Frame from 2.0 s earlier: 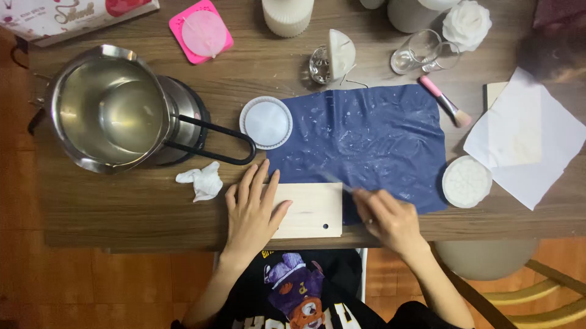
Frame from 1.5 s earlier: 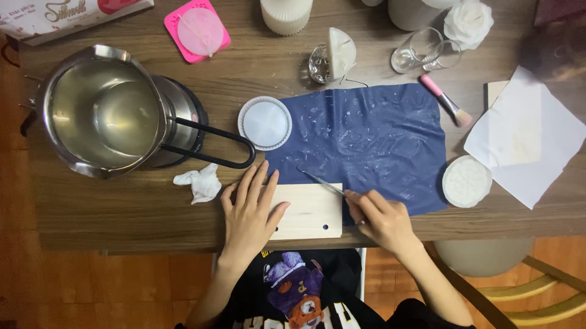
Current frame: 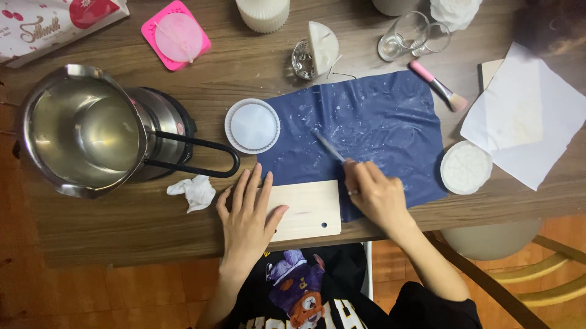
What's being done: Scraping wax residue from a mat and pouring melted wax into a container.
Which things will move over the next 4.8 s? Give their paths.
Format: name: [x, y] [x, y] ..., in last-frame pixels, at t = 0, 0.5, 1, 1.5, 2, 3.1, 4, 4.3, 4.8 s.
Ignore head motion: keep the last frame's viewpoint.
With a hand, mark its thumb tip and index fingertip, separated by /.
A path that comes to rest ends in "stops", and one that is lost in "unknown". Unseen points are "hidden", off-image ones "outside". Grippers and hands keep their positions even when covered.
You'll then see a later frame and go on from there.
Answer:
thin metal spatula: [335, 153] [341, 154] [327, 170] [328, 173] [354, 156] [385, 134] [381, 144] [373, 122] [372, 132]
left hand: [288, 206]/[271, 176] [288, 205]/[271, 176] [288, 205]/[272, 175] [289, 205]/[271, 176] [288, 205]/[272, 174] [289, 205]/[274, 175] [221, 227]/[228, 221] [228, 222]/[234, 215] [230, 221]/[237, 216]
right hand: [352, 185]/[354, 179] [357, 184]/[359, 179] [350, 207]/[347, 196] [347, 205]/[349, 198] [375, 179]/[380, 191] [408, 133]/[406, 132] [403, 144]/[400, 141] [396, 123]/[395, 122] [393, 133]/[393, 132]

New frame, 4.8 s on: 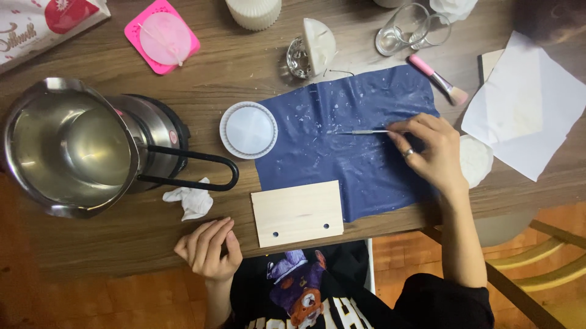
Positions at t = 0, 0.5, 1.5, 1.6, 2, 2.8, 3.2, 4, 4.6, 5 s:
thin metal spatula: [368, 132] [368, 142] [354, 166] [357, 163] [353, 165] [349, 166] [355, 167] [357, 164] [347, 148] [351, 142]
left hand: [226, 230]/[233, 223] [229, 230]/[233, 223] [229, 225]/[235, 220] [229, 225]/[236, 220] [248, 220]/[248, 215] [333, 219]/[315, 188] [331, 212]/[315, 188] stops
right hand: [390, 132]/[390, 131] [387, 143]/[387, 141] [378, 165]/[376, 165] [379, 160]/[377, 161] [378, 161]/[376, 165] [371, 166]/[372, 167] [378, 169]/[381, 174] [377, 165]/[381, 174] [364, 150]/[365, 154] [369, 145]/[371, 148]

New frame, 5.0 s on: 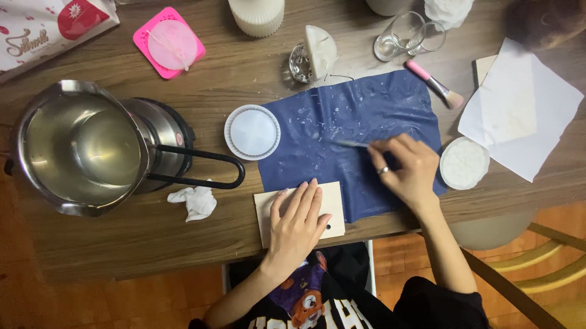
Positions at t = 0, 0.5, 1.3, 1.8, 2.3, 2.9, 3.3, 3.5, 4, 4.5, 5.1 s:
thin metal spatula: [353, 143] [360, 113] [285, 142] [94, 150] [100, 145] [100, 152] [109, 138] [104, 151] [80, 163] [93, 149] [98, 137]
left hand: [332, 212]/[320, 189] [329, 211]/[320, 191] [181, 253]/[181, 263] [68, 166]/[50, 151] [42, 150]/[46, 152] [59, 162]/[58, 158] [51, 158]/[60, 165] [30, 161]/[63, 174] [28, 174]/[54, 190] [39, 184]/[52, 193] [41, 185]/[54, 194]
right hand: [371, 146]/[373, 149] [374, 122]/[377, 118] [325, 124]/[325, 136] [107, 122]/[120, 134] [128, 112]/[131, 126] [149, 126]/[132, 140] [163, 111]/[146, 124] [149, 120]/[131, 138] [117, 136]/[109, 146] [125, 124]/[118, 128] [131, 112]/[127, 114]

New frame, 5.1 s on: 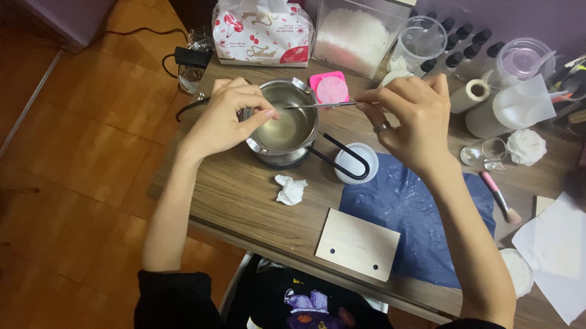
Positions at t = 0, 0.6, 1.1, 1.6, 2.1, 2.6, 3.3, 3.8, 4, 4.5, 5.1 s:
thin metal spatula: [333, 104] [333, 108] [325, 108] [396, 117] [448, 176] [443, 173] [443, 198] [445, 191] [436, 180] [430, 174] [427, 179]
left hand: [274, 115]/[273, 123] [273, 118]/[275, 128] [274, 114]/[276, 126] [276, 117]/[262, 127] [376, 255]/[385, 234] [371, 238]/[376, 233] [350, 229]/[352, 231] stops
right hand: [360, 101]/[361, 100] [360, 103]/[357, 103] [351, 104]/[354, 109] [421, 120]/[419, 118] [462, 183]/[462, 182] [456, 180]/[461, 180] [463, 206]/[465, 208] [460, 200]/[460, 201] [453, 186]/[453, 187] [447, 177]/[448, 180] [448, 183]/[449, 185]

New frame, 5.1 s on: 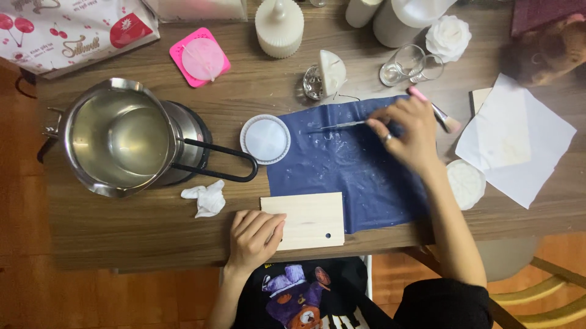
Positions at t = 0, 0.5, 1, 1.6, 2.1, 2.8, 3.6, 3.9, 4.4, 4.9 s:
thin metal spatula: [349, 124] [345, 173] [318, 167] [312, 161] [322, 164] [336, 159] [341, 163] [343, 176] [363, 169] [367, 155]
left hand: [281, 218]/[284, 218] [284, 219]/[287, 219] [285, 221]/[289, 220] [285, 221]/[289, 220] [286, 221]/[289, 220] [286, 220]/[289, 220] [287, 220]/[290, 220] [291, 219]/[294, 218] [334, 178]/[346, 153] [322, 152]/[337, 130]
right hand: [370, 121]/[373, 122] [360, 196]/[364, 196] [319, 216]/[312, 175] [316, 208]/[314, 171] [322, 213]/[322, 175] [337, 207]/[335, 170] [347, 211]/[346, 177] [353, 213]/[355, 187] [389, 194]/[376, 179] [408, 171]/[384, 157]

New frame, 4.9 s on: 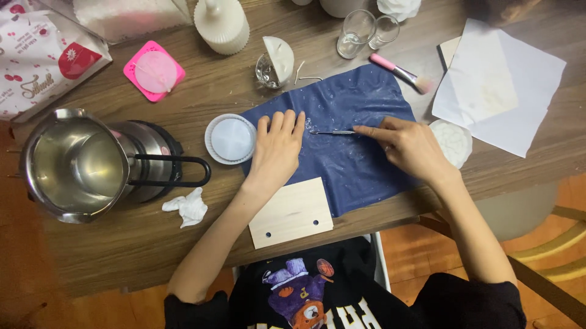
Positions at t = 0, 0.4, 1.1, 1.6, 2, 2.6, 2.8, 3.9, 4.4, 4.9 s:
thin metal spatula: [341, 133] [344, 132] [343, 124] [341, 121] [340, 121] [333, 130] [337, 128] [292, 149] [99, 160] [96, 163]
left hand: [293, 139]/[303, 113] [291, 138]/[305, 112] [295, 139]/[305, 111] [295, 138]/[306, 113] [293, 141]/[305, 116] [291, 132]/[308, 110] [291, 131]/[310, 113] [222, 174]/[236, 151] [42, 197]/[46, 187] [79, 165]/[69, 175]
right hand: [385, 140]/[358, 131] [389, 138]/[361, 130] [385, 133]/[358, 123] [384, 128]/[357, 122] [383, 129]/[355, 122] [374, 140]/[347, 131] [376, 142]/[352, 130] [376, 127]/[318, 145] [171, 128]/[98, 144] [163, 132]/[106, 143]

